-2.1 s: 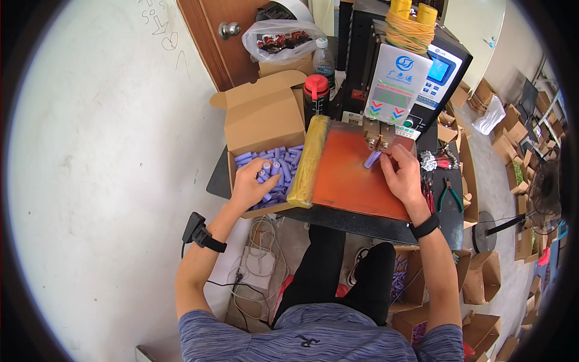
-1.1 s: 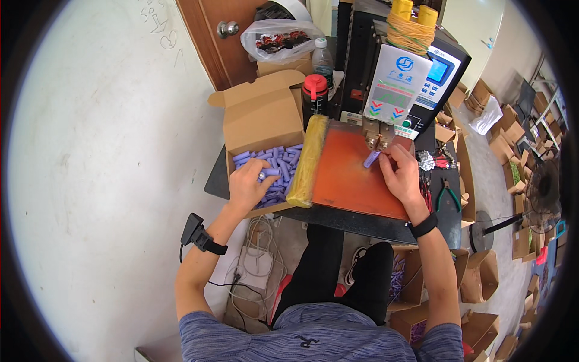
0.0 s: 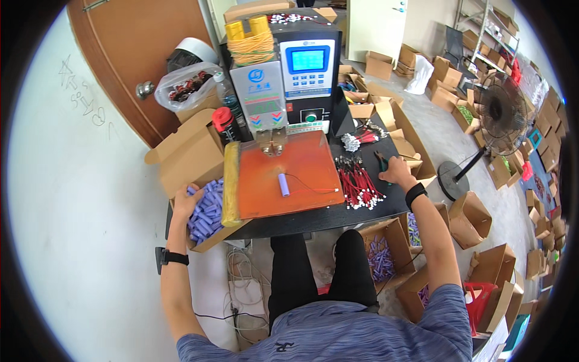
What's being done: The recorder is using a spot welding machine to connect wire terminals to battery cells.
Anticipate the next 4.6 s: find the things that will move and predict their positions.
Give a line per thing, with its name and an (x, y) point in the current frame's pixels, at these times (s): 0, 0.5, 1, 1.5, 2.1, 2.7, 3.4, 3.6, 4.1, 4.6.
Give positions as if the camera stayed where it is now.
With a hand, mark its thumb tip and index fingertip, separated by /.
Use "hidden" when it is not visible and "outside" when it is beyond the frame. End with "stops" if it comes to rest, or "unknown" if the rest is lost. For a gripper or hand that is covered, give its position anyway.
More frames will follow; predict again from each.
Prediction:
green-handled cutting pliers: (382, 161) (396, 165) (381, 177) (368, 192) (301, 227) (300, 230) (314, 224) (305, 232) (305, 235) (349, 176)
handful of purple battery cells: (192, 191) (199, 188) (195, 181) (183, 194) (257, 228) (262, 226) (264, 228) (266, 227) (267, 230) (275, 252)
left hand: (202, 189)/(199, 191) (206, 188)/(204, 190) (198, 179)/(201, 183) (175, 177)/(184, 179) (272, 231)/(265, 217) (274, 228)/(269, 217) (278, 226)/(268, 221) (274, 226)/(269, 218) (271, 229)/(268, 220) (295, 249)/(284, 249)
right hand: (381, 177)/(394, 164) (403, 175)/(403, 167) (390, 188)/(385, 176) (379, 202)/(370, 190) (328, 229)/(315, 207) (328, 235)/(315, 212) (337, 234)/(326, 207) (335, 237)/(321, 210) (333, 237)/(324, 212) (358, 190)/(360, 178)

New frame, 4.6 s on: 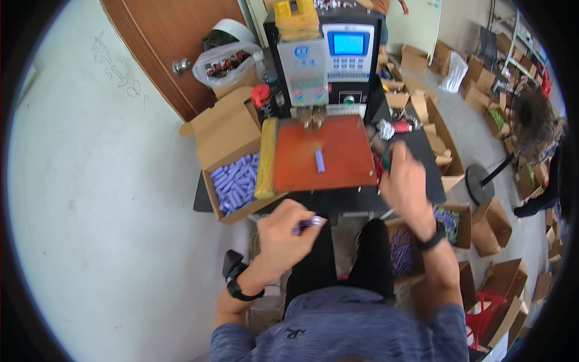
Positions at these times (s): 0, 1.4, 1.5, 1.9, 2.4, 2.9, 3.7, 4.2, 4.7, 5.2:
green-handled cutting pliers: (384, 153) (339, 219) (396, 168) (347, 216) (340, 221) (347, 249) (340, 217) (368, 255) (354, 214) (356, 213)
handful of purple battery cells: (306, 224) (305, 211) (301, 228) (302, 216) (307, 216) (299, 206) (306, 217) (297, 212) (296, 210) (303, 215)
left hand: (325, 222)/(315, 221) (313, 212)/(305, 211) (313, 217)/(303, 217) (312, 209)/(302, 210) (310, 209)/(305, 210) (310, 202)/(300, 202) (311, 215)/(310, 206) (313, 211)/(304, 205) (314, 207)/(304, 201) (321, 208)/(311, 204)
right hand: (390, 171)/(392, 159) (353, 233)/(349, 226) (367, 221)/(362, 212) (362, 232)/(353, 216) (359, 232)/(352, 214) (356, 249)/(349, 236) (365, 222)/(359, 205) (367, 255)/(359, 244) (373, 223)/(362, 201) (377, 217)/(366, 184)

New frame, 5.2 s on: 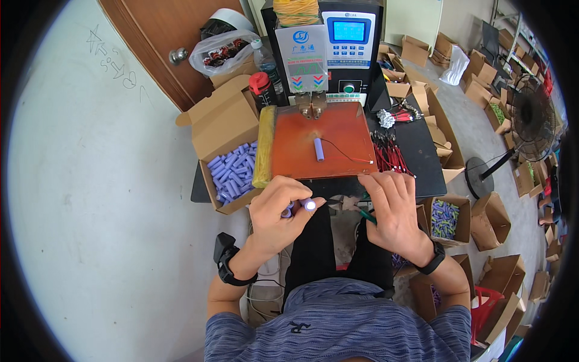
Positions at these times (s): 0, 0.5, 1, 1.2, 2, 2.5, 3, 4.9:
green-handled cutting pliers: (355, 205) (359, 205) (361, 210) (364, 211) (351, 228) (348, 232) (346, 237) (364, 223)
handful of purple battery cells: (300, 206) (302, 192) (316, 206) (315, 207) (319, 222) (318, 219) (320, 217) (313, 240)
left hand: (319, 199)/(309, 195) (319, 195)/(319, 186) (334, 205)/(340, 189) (337, 206)/(343, 191) (337, 228)/(342, 220) (331, 226)/(334, 219) (332, 238)/(330, 229) (335, 241)/(340, 237)
right hand: (377, 209)/(366, 176) (379, 212)/(371, 177) (377, 225)/(360, 188) (376, 239)/(346, 201) (376, 253)/(337, 223) (371, 254)/(335, 230) (368, 260)/(335, 241) (369, 232)/(359, 205)

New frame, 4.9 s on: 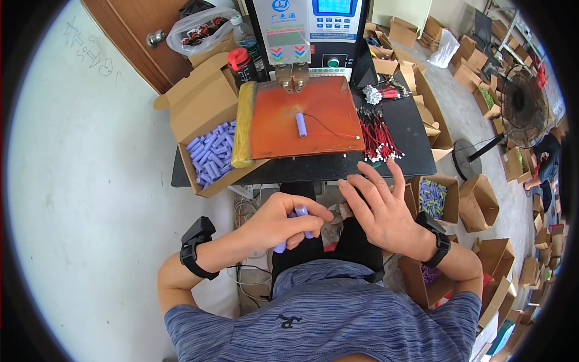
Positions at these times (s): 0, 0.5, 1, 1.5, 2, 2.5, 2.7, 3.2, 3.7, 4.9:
green-handled cutting pliers: (351, 203) (348, 200) (347, 199) (352, 180) (352, 184) (350, 206) (347, 215) (343, 229) (345, 227) (347, 214)
handful of purple battery cells: (298, 222) (302, 219) (303, 213) (302, 211) (306, 202) (317, 220) (311, 224) (312, 236) (317, 237) (314, 222)
left hand: (320, 223)/(326, 219) (330, 216)/(331, 211) (328, 214)/(329, 213) (325, 211)/(326, 210) (326, 208)/(326, 207) (342, 235)/(331, 221) (336, 233)/(324, 222) (331, 236)/(318, 229) (334, 238)/(322, 229) (338, 228)/(328, 216)
right hand: (357, 212)/(345, 183) (357, 210)/(344, 183) (359, 210)/(345, 183) (357, 211)/(344, 184) (365, 203)/(352, 175) (364, 237)/(344, 220) (360, 239)/(347, 208) (358, 227)/(362, 216) (366, 218)/(370, 218) (363, 237)/(354, 238)

